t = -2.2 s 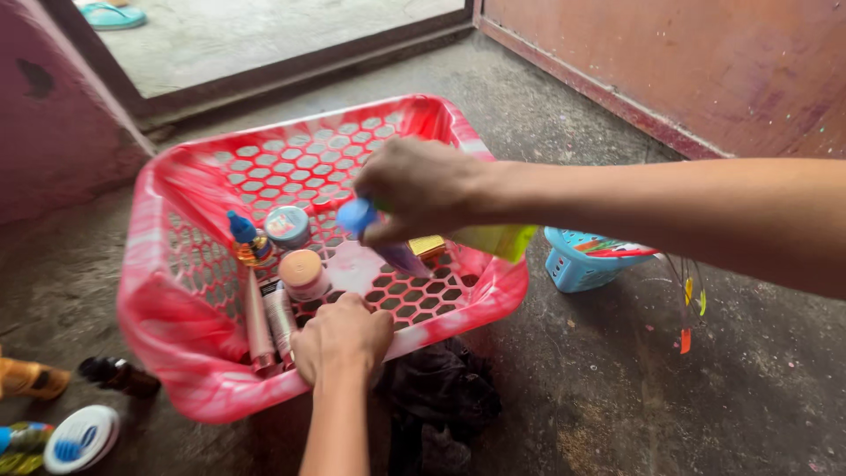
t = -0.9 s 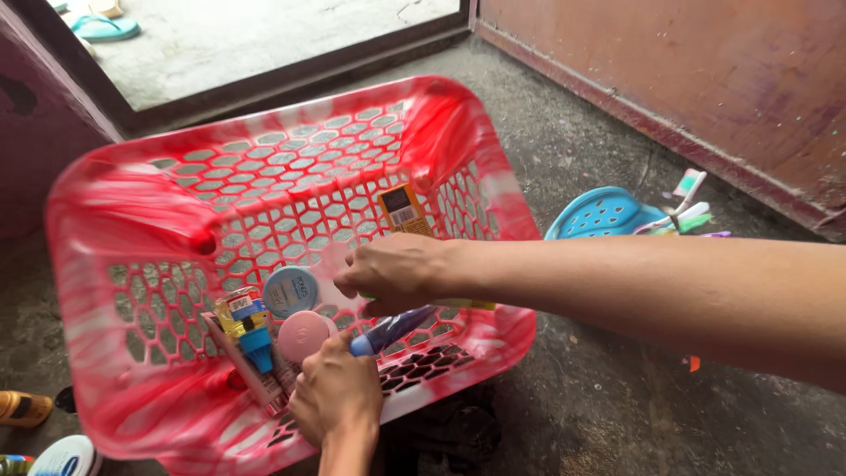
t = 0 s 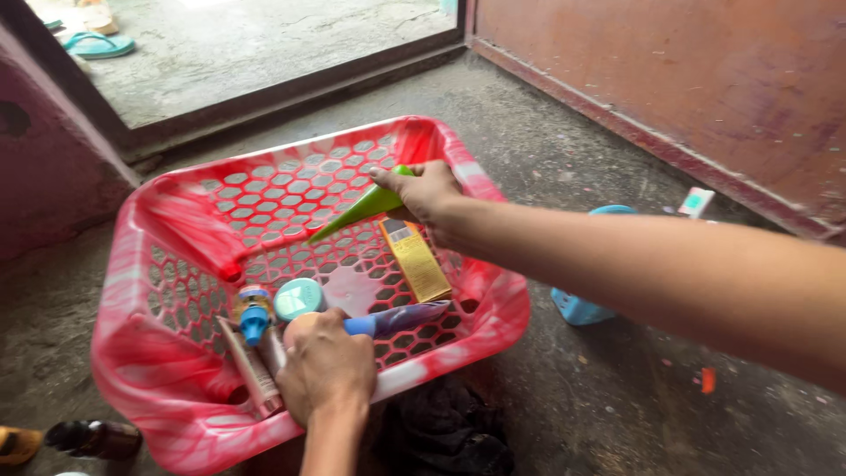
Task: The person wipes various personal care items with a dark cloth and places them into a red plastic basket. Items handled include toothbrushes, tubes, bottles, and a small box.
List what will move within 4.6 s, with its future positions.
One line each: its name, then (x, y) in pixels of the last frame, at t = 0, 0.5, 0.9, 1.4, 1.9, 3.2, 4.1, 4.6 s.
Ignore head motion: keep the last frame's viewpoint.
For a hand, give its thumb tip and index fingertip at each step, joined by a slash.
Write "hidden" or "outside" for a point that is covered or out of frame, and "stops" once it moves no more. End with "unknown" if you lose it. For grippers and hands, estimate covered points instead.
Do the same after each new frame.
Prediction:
red plastic basket: (315, 284) (318, 276) (309, 281) (302, 277) (313, 269) (307, 278) (314, 325) (327, 313)
purple tube with blue cap: (394, 319) (394, 319) (394, 319) (373, 294) (337, 247) (375, 247) stops
lime green tube: (364, 206) (343, 224) (326, 223) (326, 223) (326, 223) (337, 243) (346, 271) (346, 271)
small gold box: (415, 259) (415, 259) (415, 259) (415, 259) (415, 259) (415, 259) (436, 365) (432, 350)
small jar with teal lid: (299, 300) (299, 300) (299, 300) (299, 300) (299, 300) (299, 300) (299, 300) (264, 308)
silver tube with black end: (274, 353) (274, 353) (274, 353) (274, 353) (274, 353) (274, 353) (266, 377) (261, 390)
left hand: (347, 339)/(343, 325) (349, 332)/(351, 320) (348, 334)/(345, 325) (346, 325)/(311, 284) (373, 324)/(332, 298) (361, 324)/(331, 298) (296, 399)/(258, 352) (267, 399)/(233, 361)
right hand: (374, 173)/(391, 179) (378, 215)/(382, 193) (379, 293)/(368, 270) (405, 299)/(395, 286) (363, 250)/(337, 218) (400, 262)/(385, 232) (412, 398)/(389, 356) (318, 323)/(275, 319)

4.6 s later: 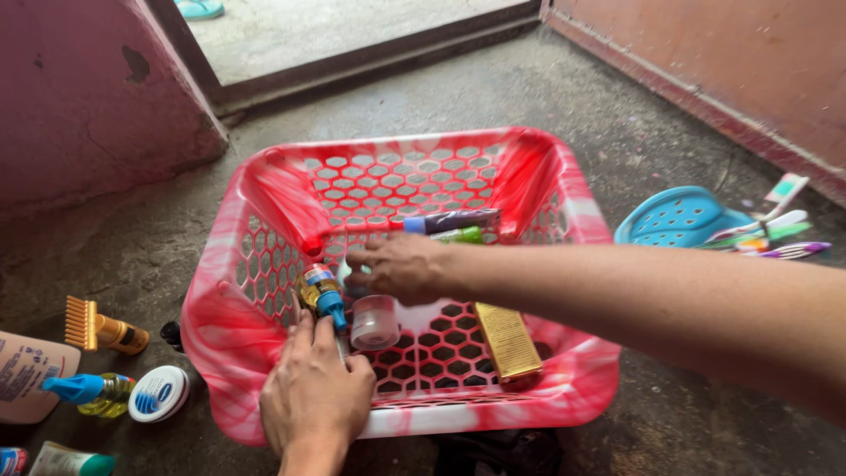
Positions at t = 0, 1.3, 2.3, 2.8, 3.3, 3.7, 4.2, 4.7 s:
small jar with teal lid: (352, 274) (336, 245) stops
small pink jar with peach lid: (374, 323) (376, 295) (308, 236) (324, 230) stops
small yellow bottle with blue cap: (322, 294) (322, 294) (322, 294) (322, 294) (357, 326) (384, 321) (322, 265) (339, 267)
rose-gold tube: hidden (297, 319) (298, 317) (302, 313) (306, 316) (310, 318) stops
silver tube with black end: (342, 346) (317, 327) (316, 325) (322, 322) (334, 335) (334, 337) (341, 330) (345, 331)
left hand: (348, 356)/(317, 316) (345, 363)/(325, 329) (348, 360)/(325, 319) (350, 358)/(329, 331) (343, 359)/(308, 309) (342, 366)/(307, 300) (340, 358)/(328, 351) (341, 359)/(322, 331)
right hand: (389, 291)/(350, 281) (395, 310)/(384, 263) (317, 255)/(298, 218) (342, 240)/(314, 214) (385, 328)/(340, 297) (379, 313)/(363, 302) (324, 272)/(333, 243) (340, 282)/(353, 236)

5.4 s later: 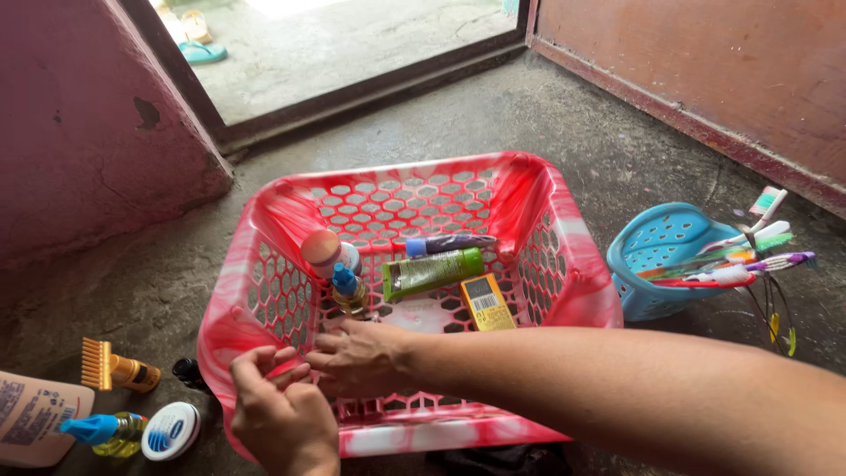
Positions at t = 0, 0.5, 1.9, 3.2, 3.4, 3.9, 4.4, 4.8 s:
lime green tube: (434, 272) (434, 272) (426, 277) (439, 271) (425, 275) (419, 277) (431, 251) (440, 205)
small gold box: (490, 312) (490, 312) (490, 312) (514, 311) (533, 343) (525, 332) (525, 318) (521, 322)
rose-gold tube: (342, 354) (352, 366) (327, 336) (324, 364) stops
silver tube with black end: (368, 359) (377, 366) (348, 342) (351, 365) stops
left hand: (283, 389)/(270, 356) (294, 373)/(292, 348) (338, 355)/(324, 350) (527, 354)/(490, 329) (529, 370)/(497, 309) (534, 363)/(493, 314) (531, 369)/(495, 314) (529, 370)/(492, 317)
right hand: (339, 399)/(339, 380) (393, 377)/(359, 315) (415, 312)/(408, 270) (508, 336)/(486, 305) (472, 296)/(463, 281) (475, 301)/(449, 297) (449, 257)/(439, 249) (467, 219)/(443, 209)

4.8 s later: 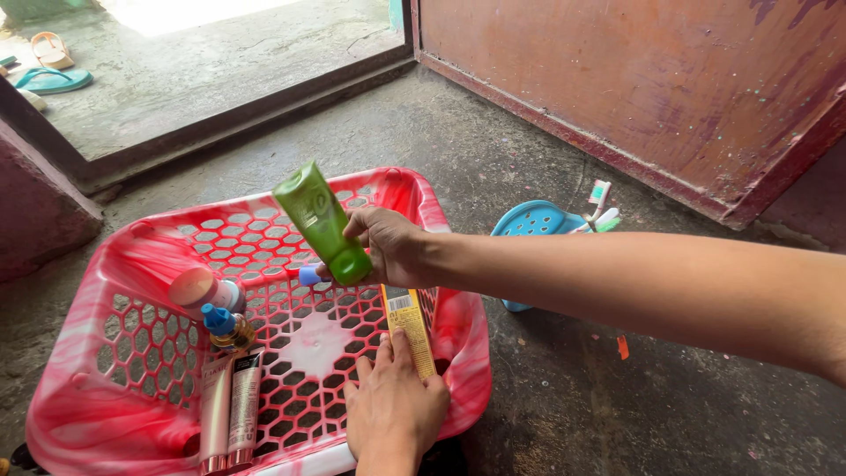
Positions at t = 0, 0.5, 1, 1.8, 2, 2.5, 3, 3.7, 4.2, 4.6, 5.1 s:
red plastic basket: (268, 331) (272, 330) (270, 327) (275, 329) (266, 332) (263, 343) (261, 360) (281, 350) stops
lime green tube: (321, 222) (319, 250) (349, 251) (353, 261) (341, 257) stops
small gold box: (410, 331) (408, 325) (407, 324) (410, 324) (405, 327) (395, 317) stops
left hand: (426, 377)/(390, 328) (426, 378)/(385, 322) (429, 381)/(387, 327) (430, 376)/(388, 324) (425, 375)/(384, 325) (439, 421)/(419, 385) outside/(424, 409) outside/(431, 381) outside outside outside
right hand: (349, 233)/(327, 225) (318, 260)/(316, 240) (350, 238)/(331, 208) (342, 258)/(306, 212) (339, 265)/(304, 203) (418, 436)/(372, 368) (472, 446)/(418, 404) outside outside outside outside

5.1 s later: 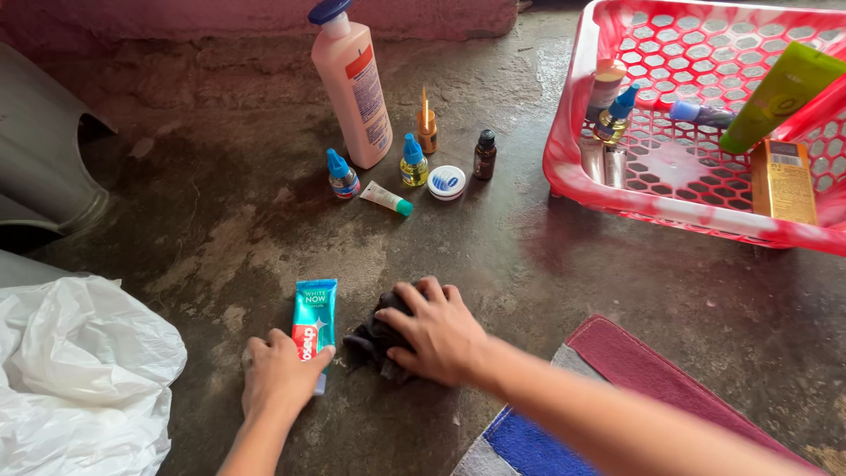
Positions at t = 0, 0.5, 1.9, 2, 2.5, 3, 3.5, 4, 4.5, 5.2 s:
dark cloth: (387, 337) (421, 321) (402, 288) (382, 292) (408, 237) (468, 297) (435, 290) (400, 259) (384, 271) (535, 336)
teal and red Closeup toothpaste tube: (313, 331) (431, 265) (358, 240) (347, 225) (356, 236) (390, 248) (409, 206) (423, 185) (376, 196) (446, 173)
left hand: (331, 350)/(278, 342) (394, 304)/(434, 295) (331, 216)/(396, 208) (295, 202)/(363, 190) (353, 206)/(407, 191) (294, 189)/(360, 188) (394, 177)/(457, 201) (385, 206)/(460, 193) (362, 195)/(413, 193) (452, 88)/(473, 97)
right hand: (392, 352)/(379, 312) (437, 319)/(430, 275) (430, 316)/(430, 240) (409, 330)/(409, 246) (444, 252)/(429, 204) (497, 270)/(469, 231) (433, 327)/(451, 255) (435, 275)/(431, 207) (429, 285)/(423, 228) (577, 273)/(556, 200)

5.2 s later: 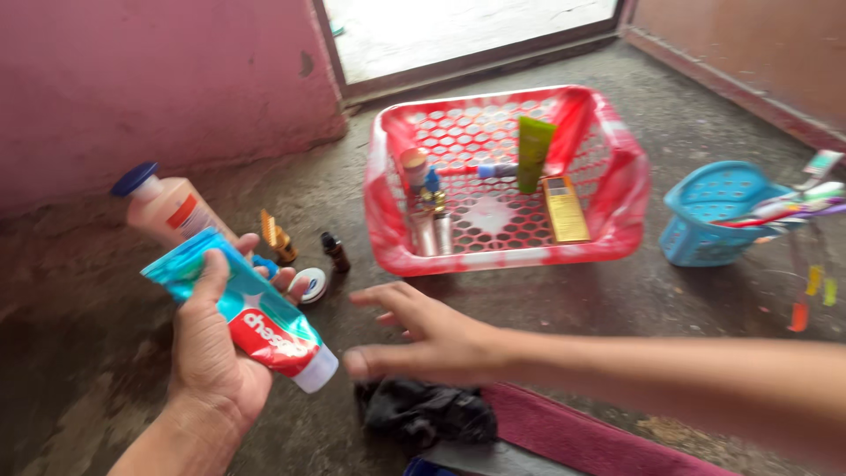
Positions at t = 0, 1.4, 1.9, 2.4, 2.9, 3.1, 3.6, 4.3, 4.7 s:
dark cloth: (423, 413) (423, 413) (423, 413) (423, 413) (423, 413) (423, 413) (398, 387) (358, 345) (350, 328)
teal and red Closeup toothpaste tube: (245, 311) (813, 162) (762, 201) (780, 206) (780, 206) (780, 206) hidden hidden hidden
small white tube with green cap: (248, 323) (248, 323) (248, 323) (248, 323) (248, 323) (248, 323) (248, 323) (261, 321) (269, 320)
left hand: (212, 250)/(248, 244) (672, 184)/(652, 167) (699, 188)/(661, 176) (556, 252)/(550, 254) (395, 298)/(400, 286) (299, 342)/(310, 335) (305, 358)/(280, 316) (272, 349)/(274, 328) (274, 312)/(267, 316)
right hand: (361, 368)/(355, 300) outside/(816, 140) (792, 202)/(763, 191) (666, 251)/(656, 246) (541, 372)/(509, 370) (523, 394)/(496, 388) (425, 354)/(424, 340) (367, 411)/(330, 379) (343, 344)/(330, 334)

